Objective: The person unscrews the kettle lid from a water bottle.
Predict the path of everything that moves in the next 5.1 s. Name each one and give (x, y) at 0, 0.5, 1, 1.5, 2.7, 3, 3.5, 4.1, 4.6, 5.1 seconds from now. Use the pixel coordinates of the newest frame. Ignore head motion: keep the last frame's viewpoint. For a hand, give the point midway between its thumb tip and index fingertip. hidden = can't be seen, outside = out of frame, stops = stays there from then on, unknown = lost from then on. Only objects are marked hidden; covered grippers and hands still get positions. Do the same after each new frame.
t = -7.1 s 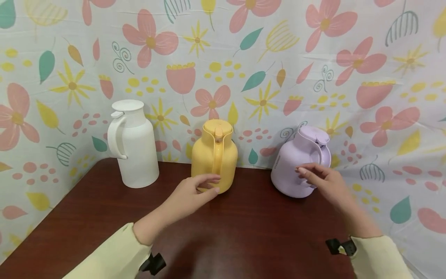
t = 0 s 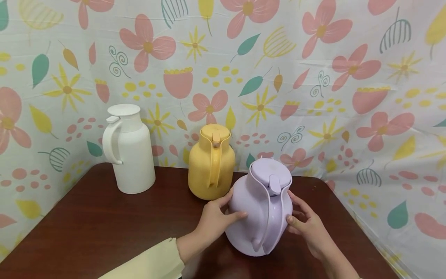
purple thermos kettle: (259, 213) (244, 217) (230, 219) (218, 222) (206, 220) (206, 220) (207, 220) (205, 218) stops
purple kettle lid: (270, 173) (254, 175) (238, 176) (225, 179) (211, 176) stops
left hand: (247, 201) (230, 204) (216, 207) (202, 212) (189, 209) (188, 208) (195, 202) (225, 223) stops
right hand: (292, 202) (277, 206) (262, 207) (250, 210) (237, 206) (238, 206) (238, 206) (238, 207) (241, 199) (228, 178)

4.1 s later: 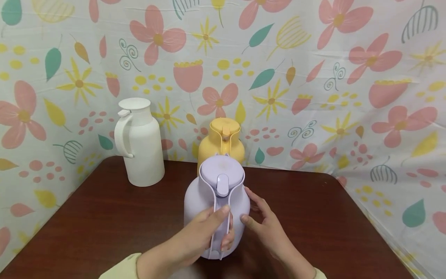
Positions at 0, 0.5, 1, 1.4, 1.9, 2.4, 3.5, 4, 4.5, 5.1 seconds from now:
right hand: (249, 202) (252, 194) (240, 172) (232, 172) (230, 175) (233, 172) (239, 168) (241, 163) (229, 169) (230, 170)

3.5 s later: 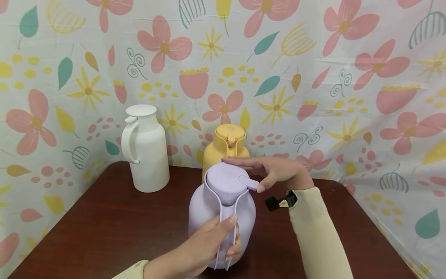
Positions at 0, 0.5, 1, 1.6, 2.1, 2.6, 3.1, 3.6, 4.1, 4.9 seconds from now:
right hand: (244, 176) (247, 171) (235, 177) (236, 177) (238, 175) (236, 166) (255, 173) (244, 181) (240, 176) (239, 172)

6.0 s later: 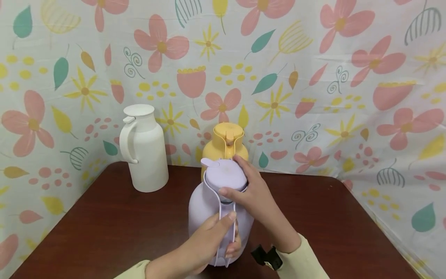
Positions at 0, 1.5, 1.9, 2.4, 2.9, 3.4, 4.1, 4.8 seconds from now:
right hand: (234, 171) (232, 154) (251, 169) (238, 172) (236, 172) (236, 172) (234, 170) (247, 168)

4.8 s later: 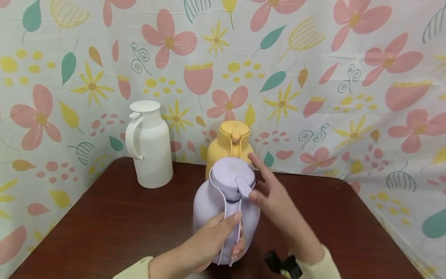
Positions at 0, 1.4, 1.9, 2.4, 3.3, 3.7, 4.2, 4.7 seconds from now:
right hand: (255, 168) (245, 170) (245, 168) (245, 167) (256, 180) (249, 174) (245, 172) (244, 170)

